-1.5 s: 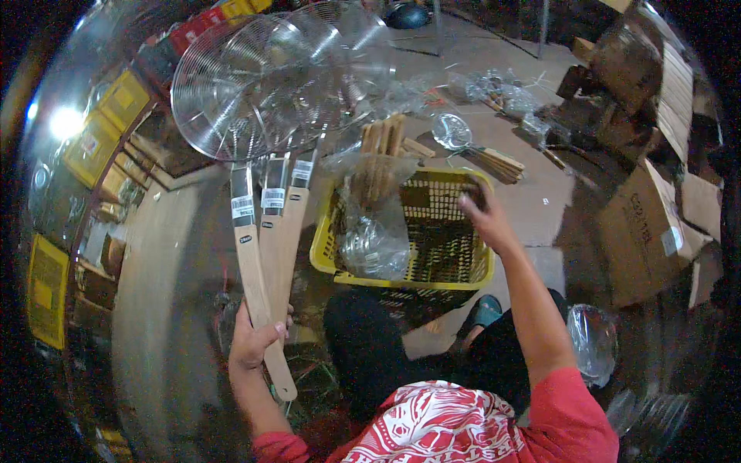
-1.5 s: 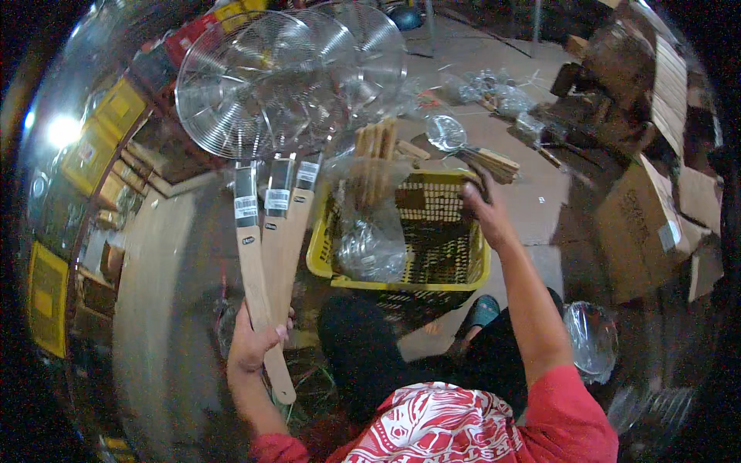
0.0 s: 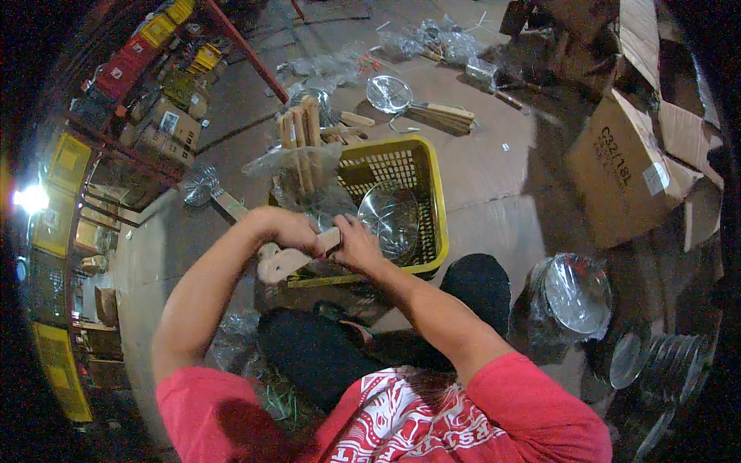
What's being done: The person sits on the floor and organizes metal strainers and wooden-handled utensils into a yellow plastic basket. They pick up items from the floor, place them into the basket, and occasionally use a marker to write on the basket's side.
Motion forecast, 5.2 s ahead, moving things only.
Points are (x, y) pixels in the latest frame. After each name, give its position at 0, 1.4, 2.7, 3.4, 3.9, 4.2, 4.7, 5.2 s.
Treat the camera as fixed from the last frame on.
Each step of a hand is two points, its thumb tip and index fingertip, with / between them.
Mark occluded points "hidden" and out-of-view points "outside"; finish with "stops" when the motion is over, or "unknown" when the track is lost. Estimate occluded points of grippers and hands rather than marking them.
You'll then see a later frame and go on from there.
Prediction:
yellow plastic basket: (365, 211) (368, 245) (356, 242) stops
bunch of three wooden-handled strainers: (345, 235) (343, 187) (354, 202) (354, 203) (358, 202) (356, 205) hidden hidden
plastic-wrapped bundle of strainers: (309, 179) (309, 179) (311, 205) stops
left hand: (318, 257)/(310, 253) (289, 307)/(286, 299) (323, 210)/(304, 191) (318, 208)/(304, 194) (303, 212)/(293, 201) (251, 215)/(250, 218) (257, 226)/(247, 229) (249, 225)/(245, 226)
right hand: (335, 258)/(336, 219) (329, 170)/(337, 169) (347, 249)/(351, 241) (348, 251)/(348, 246) (353, 250)/(354, 243) (351, 253)/(354, 245) (368, 271)/(374, 266) (379, 281)/(388, 274)

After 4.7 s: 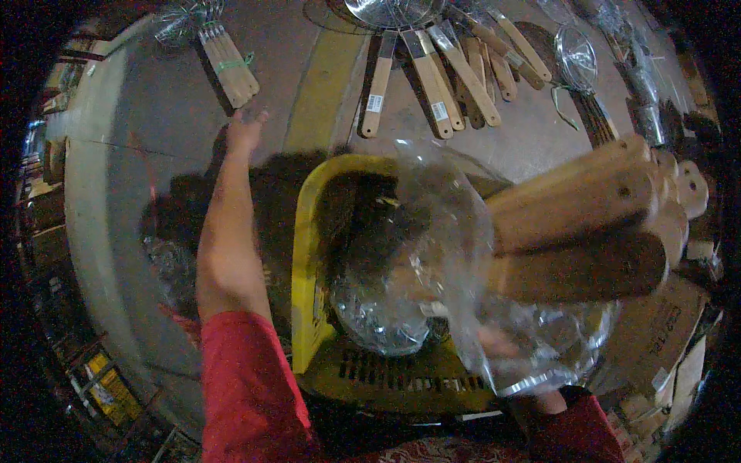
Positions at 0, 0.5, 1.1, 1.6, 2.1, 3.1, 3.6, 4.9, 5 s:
bunch of three wooden-handled strainers: hidden hidden (527, 247) (524, 259) (513, 251) (613, 335) stops
green-tied bundle of strainers: (211, 35) (211, 37) (223, 159) (260, 246) (256, 249) (225, 306) hidden (563, 442) (568, 427)
left hand: (261, 112)/(241, 108) (247, 101)/(240, 97) (266, 291)/(262, 285) (314, 338)/(305, 335) (294, 310)/(299, 304) (243, 360)/(261, 336) outside outside outside
right hand: (446, 325)/(449, 303) (456, 348)/(461, 325) (448, 290)/(451, 261) (448, 281)/(453, 251) (453, 277)/(455, 251) (523, 299)/(525, 265) unknown

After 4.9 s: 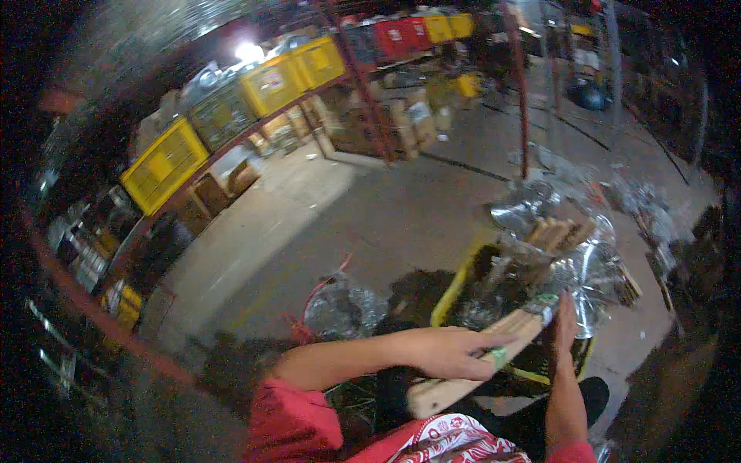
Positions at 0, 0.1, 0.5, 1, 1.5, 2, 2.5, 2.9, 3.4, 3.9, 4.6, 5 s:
yellow plastic basket: (509, 318) (509, 318) (509, 318) (509, 318) (525, 320) (522, 329) (520, 332) (525, 328) (526, 332) (519, 336) (534, 343) (536, 360)
green-tied bundle of strainers: (542, 309) (545, 310) (551, 325) (589, 312) (591, 312) (568, 300) (565, 294) (562, 292) stops
left hand: (490, 374)/(514, 333) (505, 376)/(522, 333) (544, 351)/(545, 352) (568, 293)/(566, 254) (498, 276)/(481, 257) (482, 293)/(466, 272) (485, 303)/(472, 280) (490, 301)/(476, 282) (476, 296)/(456, 279) (468, 301)/(457, 284) (477, 305)/(473, 283) (466, 281)/(466, 280)
right hand: (557, 311)/(562, 290) (555, 307)/(565, 287) (552, 320)/(562, 302) (557, 320)/(570, 308) (558, 329)/(562, 330) (535, 320)/(540, 320) (532, 318)/(541, 323) (547, 325)/(561, 326) (593, 339)/(603, 342) (595, 336)/(603, 339) (603, 349)/(609, 350) (603, 357)/(611, 354)

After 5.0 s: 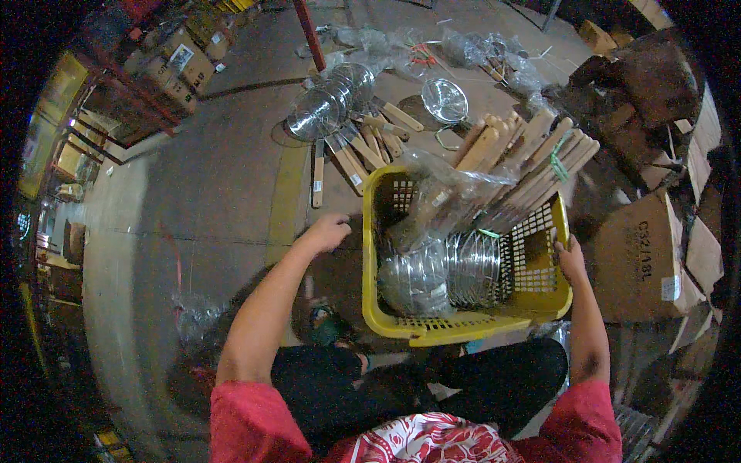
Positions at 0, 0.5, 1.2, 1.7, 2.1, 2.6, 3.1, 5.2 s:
yellow plastic basket: (465, 257) (469, 314) (446, 297) (442, 307) (441, 309) (443, 293) (460, 294) (452, 279)
loose pile of wooden-handled strainers: (345, 122) (345, 122) (360, 122) (347, 129) (328, 147) (304, 152) (306, 152) (338, 131)
left hand: (353, 229)/(349, 224) (392, 153)/(378, 136) (421, 136)/(414, 123) (385, 164)/(381, 156) (355, 182)/(352, 173) (322, 205)/(318, 202) (319, 202)/(312, 200) (382, 147)/(377, 132)
right hand: (557, 243)/(562, 236) (578, 272)/(588, 261) (571, 266)/(583, 259) (576, 287)/(591, 277) (572, 278)/(589, 267) (573, 253)/(586, 243) (579, 255)/(590, 245) (582, 254)/(585, 244)

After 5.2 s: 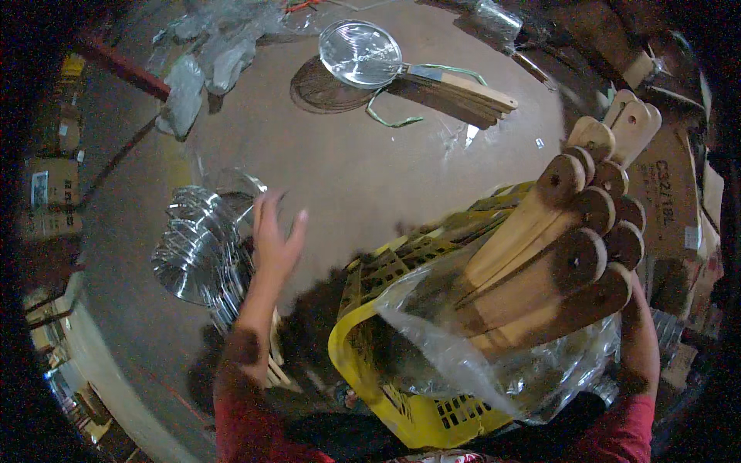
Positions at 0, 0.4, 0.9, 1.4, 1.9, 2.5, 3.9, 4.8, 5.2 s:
yellow plastic basket: (463, 324) (469, 321) (472, 318) (470, 328) (481, 327) (537, 311) stops
nested stack of wooden-handled strainers: (413, 75) (413, 75) (396, 90) (377, 114) (318, 114) hidden (493, 455) (502, 442) (466, 455)
left hand: (298, 223)/(276, 200) (362, 71)/(347, 67) (333, 99)/(309, 93) (307, 138)/(301, 137) (192, 157)/(190, 161) unknown
right hand: (611, 254)/(612, 236) (598, 236)/(597, 213) (597, 252)/(599, 217) (605, 227)/(599, 214) (598, 219)/(596, 199) (636, 239)/(646, 214) outside outside outside

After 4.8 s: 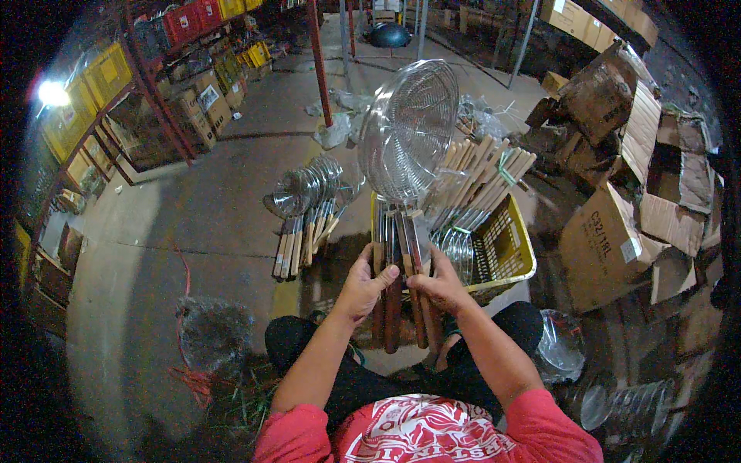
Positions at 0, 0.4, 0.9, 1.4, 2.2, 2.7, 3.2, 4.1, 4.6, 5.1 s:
nested stack of wooden-handled strainers: (403, 218) (386, 230) (382, 232) (385, 238) (368, 281) (369, 287) (368, 286) (363, 289) (373, 279) (420, 257)
left hand: (398, 266)/(391, 245) (393, 266)/(393, 252) (396, 269)/(390, 251) (394, 259)/(379, 246) (319, 222)/(319, 204) (318, 222)/(316, 214) (313, 225)/(309, 219) (299, 224)/(298, 215) (307, 187)/(310, 184) (314, 189)/(319, 197)
right hand: (409, 281)/(414, 240) (394, 288)/(400, 248) (388, 289)/(400, 249) (391, 292)/(400, 253) (381, 322)/(387, 289) (380, 323)/(385, 293) (380, 312)/(381, 292) (378, 315)/(379, 302) (401, 295)/(380, 306) (448, 268)/(413, 272)

